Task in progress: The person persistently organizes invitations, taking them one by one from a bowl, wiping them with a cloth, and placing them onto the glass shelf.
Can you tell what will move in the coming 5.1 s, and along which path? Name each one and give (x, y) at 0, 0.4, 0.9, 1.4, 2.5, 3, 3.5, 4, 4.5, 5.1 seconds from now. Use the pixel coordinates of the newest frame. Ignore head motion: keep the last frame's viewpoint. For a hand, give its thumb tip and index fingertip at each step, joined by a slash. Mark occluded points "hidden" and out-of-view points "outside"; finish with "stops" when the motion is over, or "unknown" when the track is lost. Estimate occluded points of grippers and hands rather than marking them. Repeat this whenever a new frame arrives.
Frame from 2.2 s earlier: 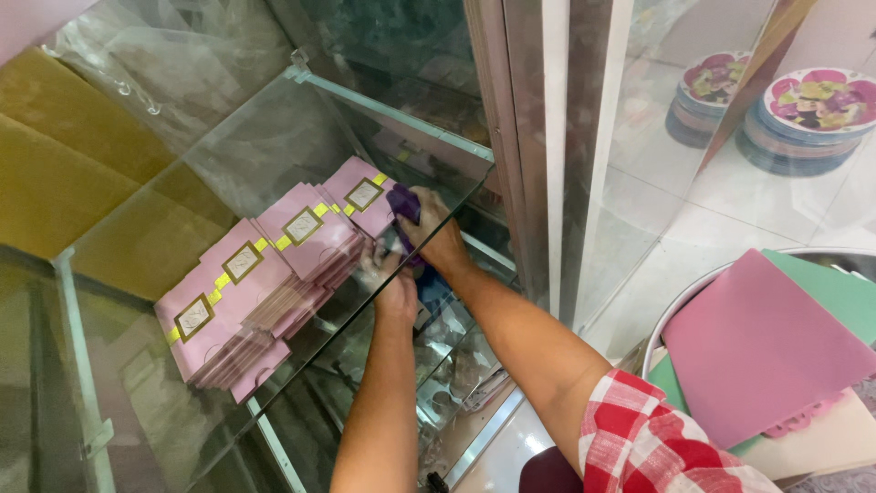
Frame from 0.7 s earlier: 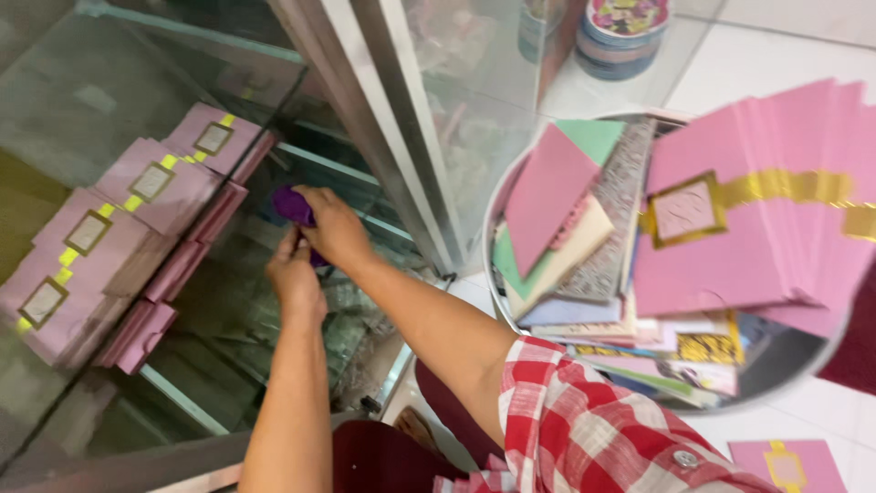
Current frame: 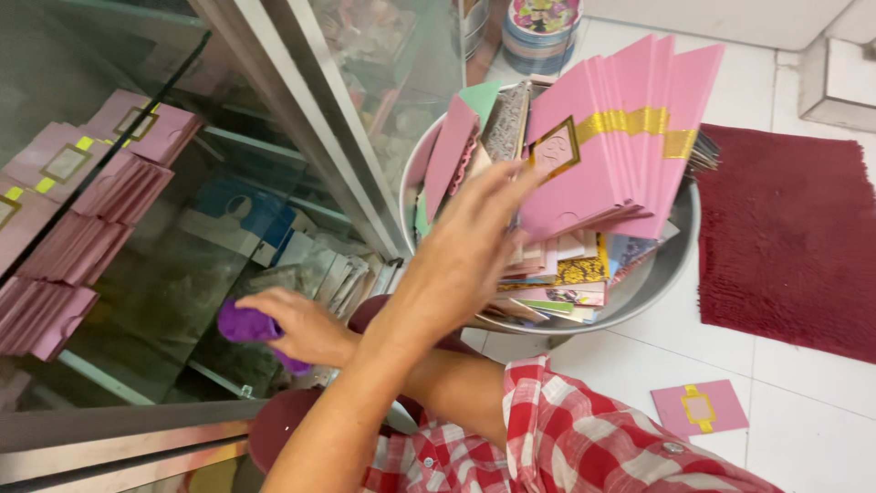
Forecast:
purple cloth: (250, 326) (298, 363) (315, 357) (317, 356) (322, 317) (348, 315) (332, 311) (321, 300) (318, 303) (252, 393)
pink invitation with gold band: (680, 141) (680, 141) (680, 141) (671, 155) (391, 285) (238, 374) (242, 364) (247, 353) (234, 383) (266, 345)
left hand: (515, 236)/(535, 179) (614, 256)/(654, 224) (665, 230)/(641, 230) (697, 251)/(676, 264) (419, 413)/(401, 421) (271, 468)/(272, 470) (264, 475)/(258, 479) (199, 477)/(184, 433) (221, 468)/(206, 450) (272, 437)/(250, 417)
right hand: (268, 343)/(242, 309) (298, 387)/(278, 351) (308, 367)/(295, 330) (401, 362)/(389, 327) (347, 336)/(341, 318) (348, 257)/(299, 302) (307, 303)/(299, 298) (303, 300)/(304, 266) (307, 312)/(305, 263) (278, 400)/(228, 387)

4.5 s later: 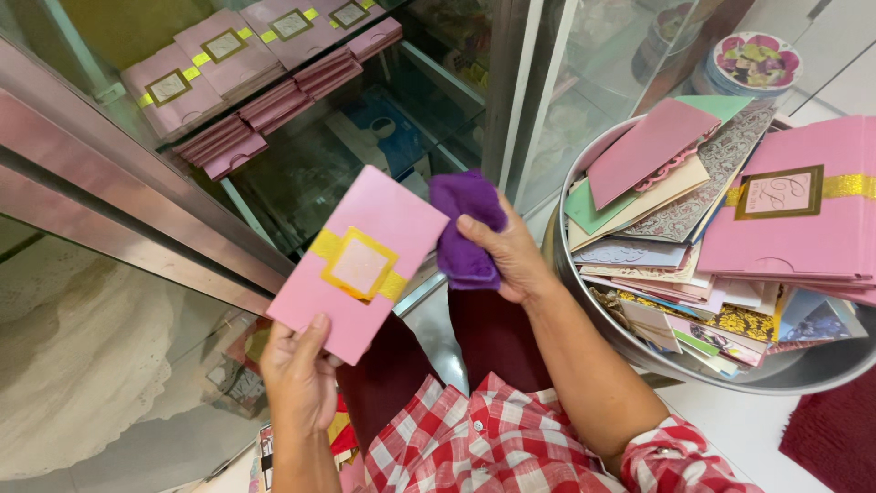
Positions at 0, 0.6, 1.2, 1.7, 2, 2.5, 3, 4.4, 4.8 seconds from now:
purple cloth: (467, 229) (388, 277) (424, 219) (390, 240) (406, 227) (405, 242) (364, 303) (441, 102) (425, 83)
pink invitation with gold band: (360, 264) (400, 245) (400, 267) (394, 281) (402, 277) (390, 271) (403, 255) (384, 57) (377, 34)
left hand: (323, 327)/(314, 308) (374, 324)/(360, 299) (373, 337)/(361, 315) (377, 338)/(367, 313) (377, 336)/(367, 312) (367, 333)/(353, 309) (380, 328)/(362, 304) (379, 106)/(361, 96) (388, 79)/(371, 70)
right hand: (463, 231)/(466, 190) (399, 295)/(379, 260) (429, 228)/(420, 192) (398, 257)/(384, 221) (403, 250)/(402, 206) (404, 263)/(397, 223) (370, 328)/(350, 281) (439, 86)/(451, 88) (424, 65)/(446, 66)

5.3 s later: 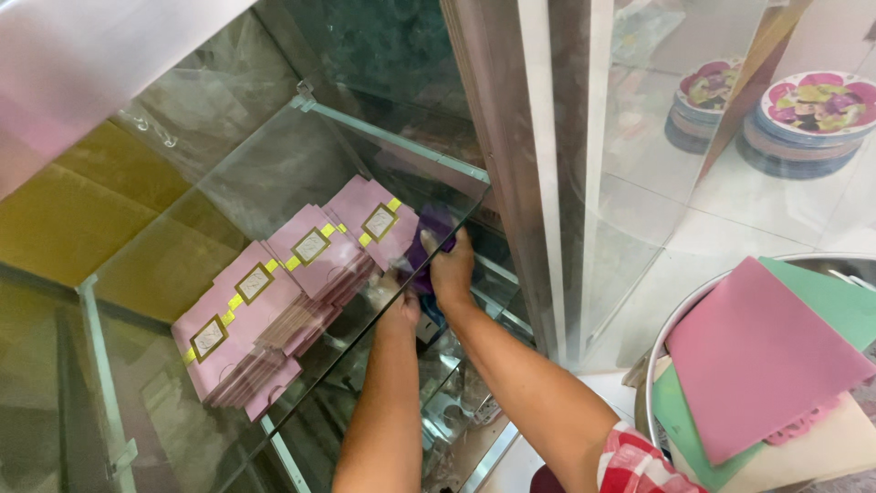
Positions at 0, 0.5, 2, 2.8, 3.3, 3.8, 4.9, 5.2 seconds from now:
purple cloth: (428, 242) (413, 221) (420, 293) outside outside outside outside hidden
pink invitation with gold band: (379, 222) (365, 213) stops
left hand: (393, 260)/(388, 255) (374, 258)/(368, 255) (403, 330)/(394, 316) outside outside outside outside outside
right hand: (415, 233)/(439, 218) (399, 220)/(418, 187) (403, 292)/(412, 260) outside unknown

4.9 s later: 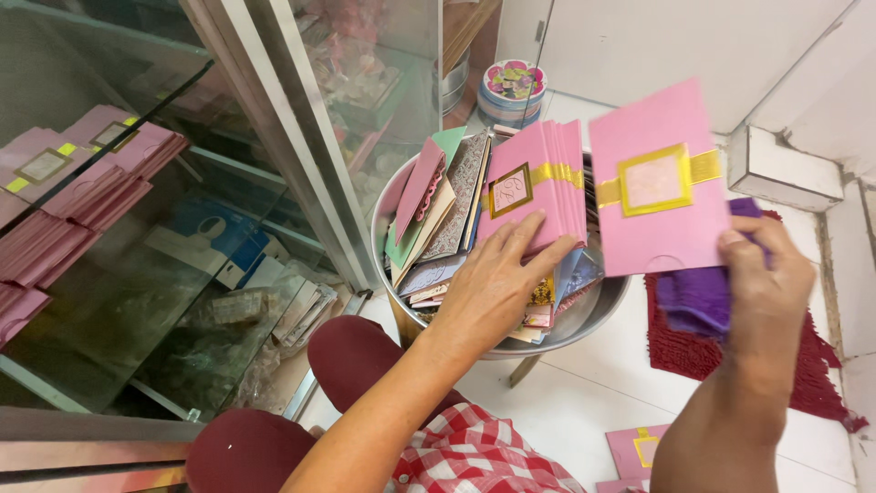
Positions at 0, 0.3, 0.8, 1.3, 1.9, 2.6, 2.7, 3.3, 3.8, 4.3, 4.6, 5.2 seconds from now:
purple cloth: (701, 288) (751, 308) (520, 318) (270, 281) (206, 337) (193, 339) (211, 307) (201, 355) (241, 297) (209, 303) (253, 273) (315, 297)
pink invitation with gold band: (656, 181) (700, 166) (387, 314) (222, 320) (239, 306) (236, 322) (225, 338) (224, 326) (226, 331) (230, 339) (199, 316) (214, 299)
left hand: (525, 278)/(571, 246) (492, 239)/(511, 192) (276, 294)/(300, 255) (160, 389)/(145, 380) (222, 386)/(187, 368) (223, 394)/(194, 369) (220, 399)/(190, 375) (216, 403)/(182, 384) (214, 404)/(182, 386) (219, 400)/(190, 382) (190, 393)/(152, 382) (127, 334)/(105, 323)
right hand: (732, 245)/(722, 239) (792, 254)/(780, 234) (492, 293)/(479, 284) (269, 279)/(240, 244) (242, 333)/(169, 321) (218, 344)/(155, 338) (225, 312)/(173, 295) (241, 364)/(172, 356) (257, 318)/(214, 285) (222, 322)/(178, 295) (250, 279)/(228, 238) (271, 278)/(266, 264)

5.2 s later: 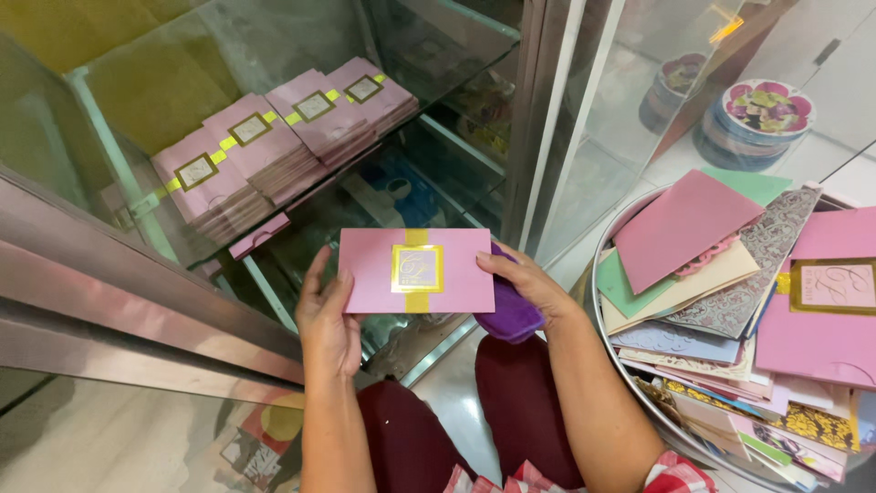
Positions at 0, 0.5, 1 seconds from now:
purple cloth: (509, 304) (459, 218) (410, 155)
pink invitation with gold band: (416, 270) (427, 142) (391, 97)
left hand: (346, 278)/(329, 260) (387, 296)/(403, 281) (425, 312)/(435, 299)
right hand: (478, 272)/(470, 253) (468, 176)/(472, 172) (422, 106)/(426, 107)

